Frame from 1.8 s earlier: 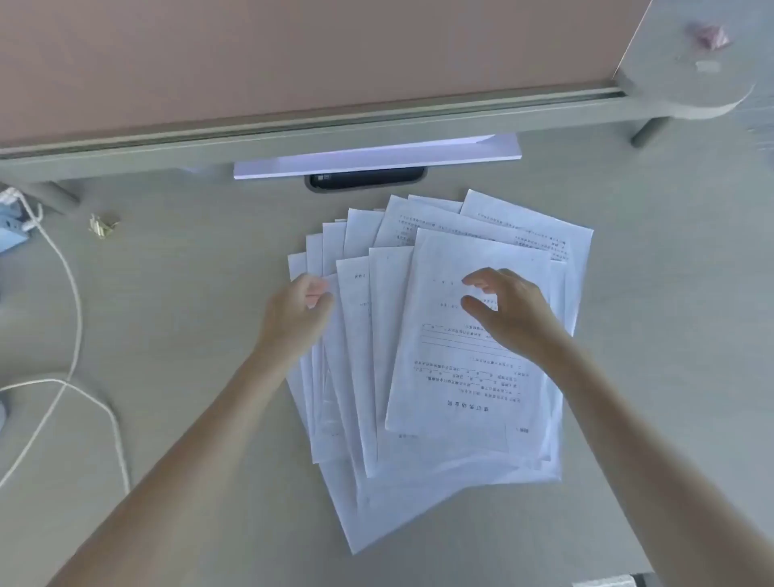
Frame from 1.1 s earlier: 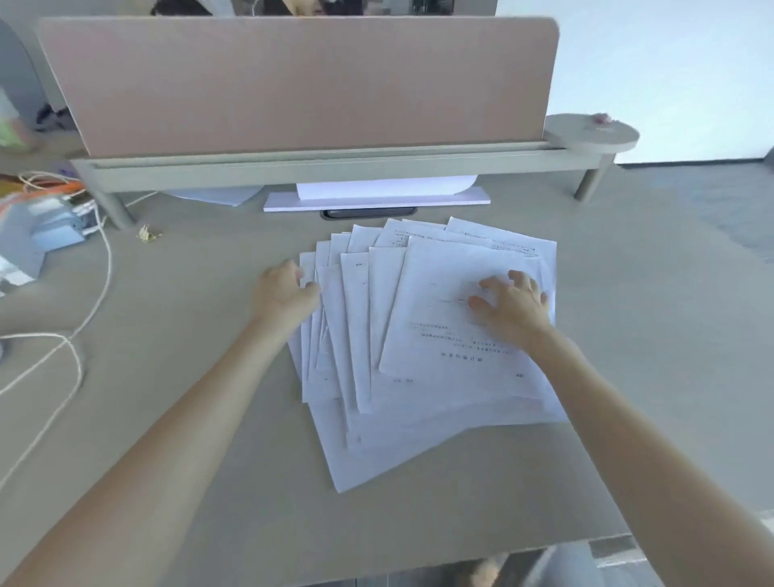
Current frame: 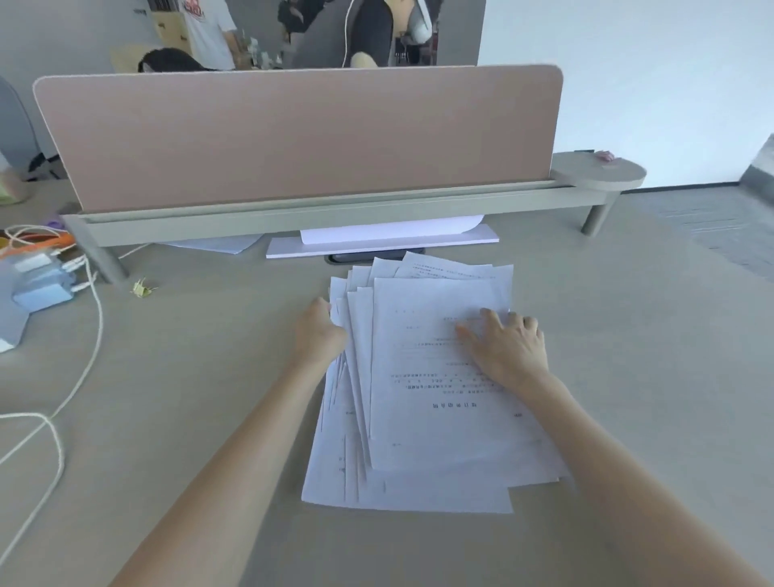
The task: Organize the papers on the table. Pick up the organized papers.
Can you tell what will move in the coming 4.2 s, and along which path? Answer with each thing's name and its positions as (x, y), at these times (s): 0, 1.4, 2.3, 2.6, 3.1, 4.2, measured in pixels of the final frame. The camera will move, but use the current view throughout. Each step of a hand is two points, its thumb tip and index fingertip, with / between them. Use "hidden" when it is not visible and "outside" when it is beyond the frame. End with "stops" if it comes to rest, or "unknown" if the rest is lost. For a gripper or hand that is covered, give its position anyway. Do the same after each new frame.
stack of white printed papers: (426, 381) (411, 377) (411, 264) (405, 192) (379, 214) (401, 210)
left hand: (329, 335)/(330, 315) (363, 343)/(341, 329) (330, 273)/(339, 241) (312, 250)/(314, 208) (307, 248)/(305, 226) (323, 188)/(316, 160)
right hand: (463, 325)/(486, 318) (480, 344)/(479, 325) (470, 270)/(470, 260) (473, 237)/(469, 220) (458, 257)/(451, 236) (478, 196)/(493, 137)

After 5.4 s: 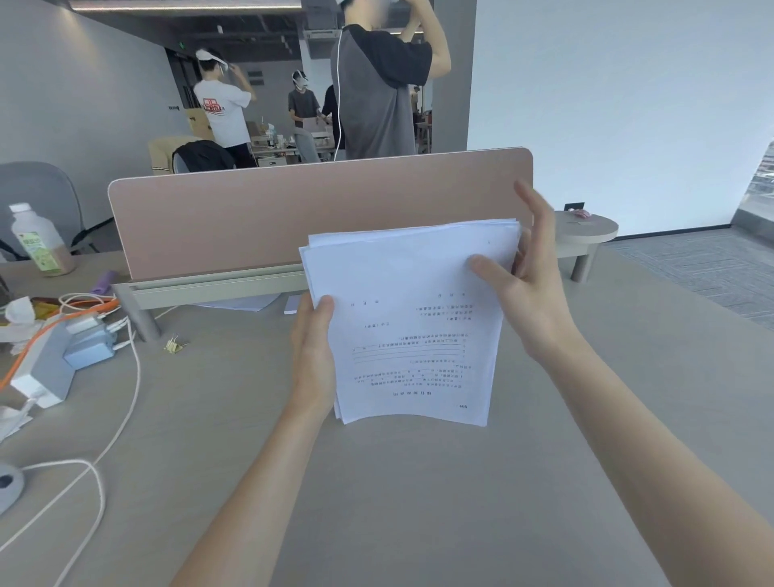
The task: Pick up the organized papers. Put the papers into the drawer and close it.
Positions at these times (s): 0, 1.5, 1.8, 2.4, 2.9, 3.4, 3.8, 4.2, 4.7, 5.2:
stack of white printed papers: (409, 322) (413, 313) (415, 313) (406, 301) (401, 297) (412, 303) (524, 330) outside hidden hidden
left hand: (331, 299)/(347, 287) (358, 345)/(362, 327) (359, 346)/(367, 332) (356, 349)/(359, 336) (344, 314)/(348, 322) (349, 312)/(355, 323) (440, 318)/(441, 337) (687, 434)/(667, 438) outside outside
right hand: (474, 259)/(509, 186) (466, 329)/(463, 321) (469, 327)/(474, 328) (458, 337)/(458, 336) (463, 314)/(458, 302) (475, 317)/(483, 329) (598, 340)/(591, 351) outside outside outside

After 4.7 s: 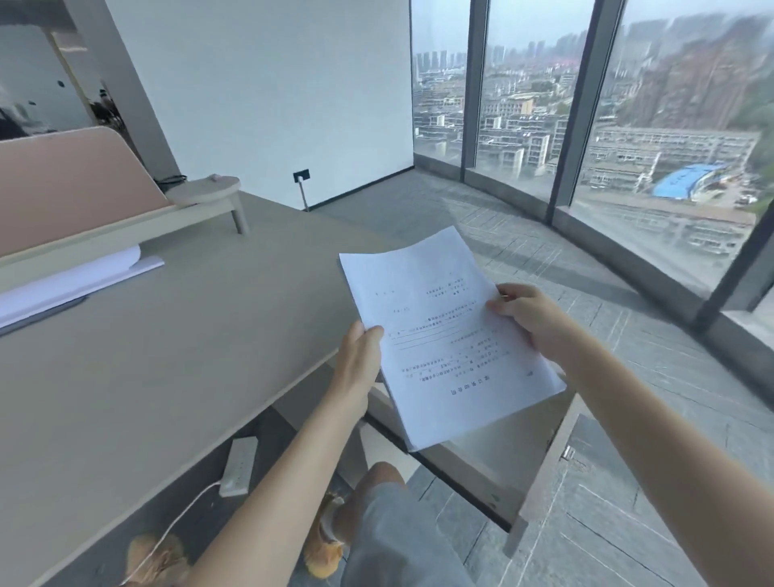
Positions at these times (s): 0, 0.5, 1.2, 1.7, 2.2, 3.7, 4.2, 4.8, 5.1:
stack of white printed papers: (445, 336) (503, 374) (469, 380) (463, 395) (456, 395) (417, 362) (417, 362) (417, 362) hidden
gray desk drawer: (490, 448) (490, 448) (490, 448) (490, 448) (490, 448) (439, 397) (424, 384) (408, 373) (405, 368)
left hand: (379, 330)/(392, 329) (451, 392)/(457, 393) (443, 397)/(443, 408) (438, 416)/(435, 424) (433, 412)/(432, 419) (395, 324)/(396, 280) stops
right hand: (493, 311)/(480, 300) (538, 342)/(518, 337) (493, 358)/(478, 361) (496, 372)/(477, 358) (501, 372)/(491, 368) (510, 410)/(515, 389) (460, 379)/(471, 365) (422, 362)/(437, 349) (407, 362)/(425, 342)

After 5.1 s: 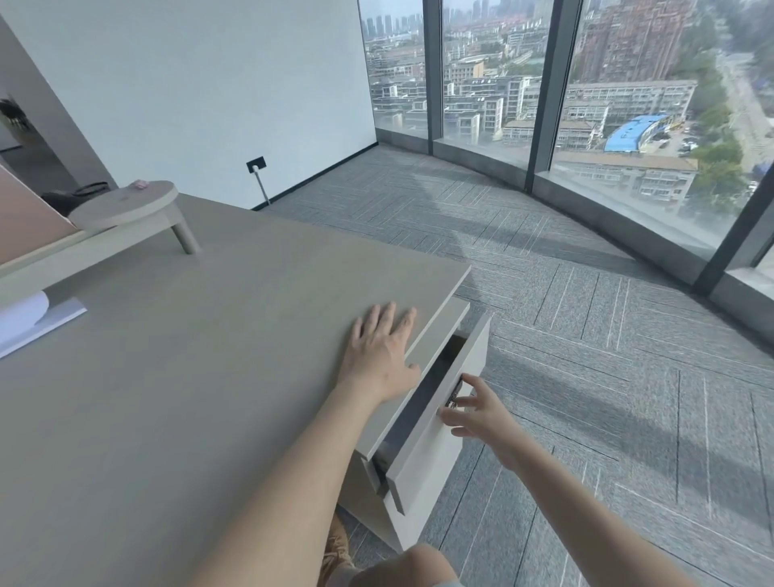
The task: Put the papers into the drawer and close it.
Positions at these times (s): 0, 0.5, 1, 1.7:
gray desk drawer: (433, 414) (424, 397) stops
left hand: (413, 362)/(410, 304) (410, 362)/(410, 305) (410, 363)/(409, 305) (416, 345)/(404, 316)
right hand: (438, 411)/(455, 378) (412, 405)/(431, 370) (407, 404)/(432, 367) (428, 382)/(438, 363)

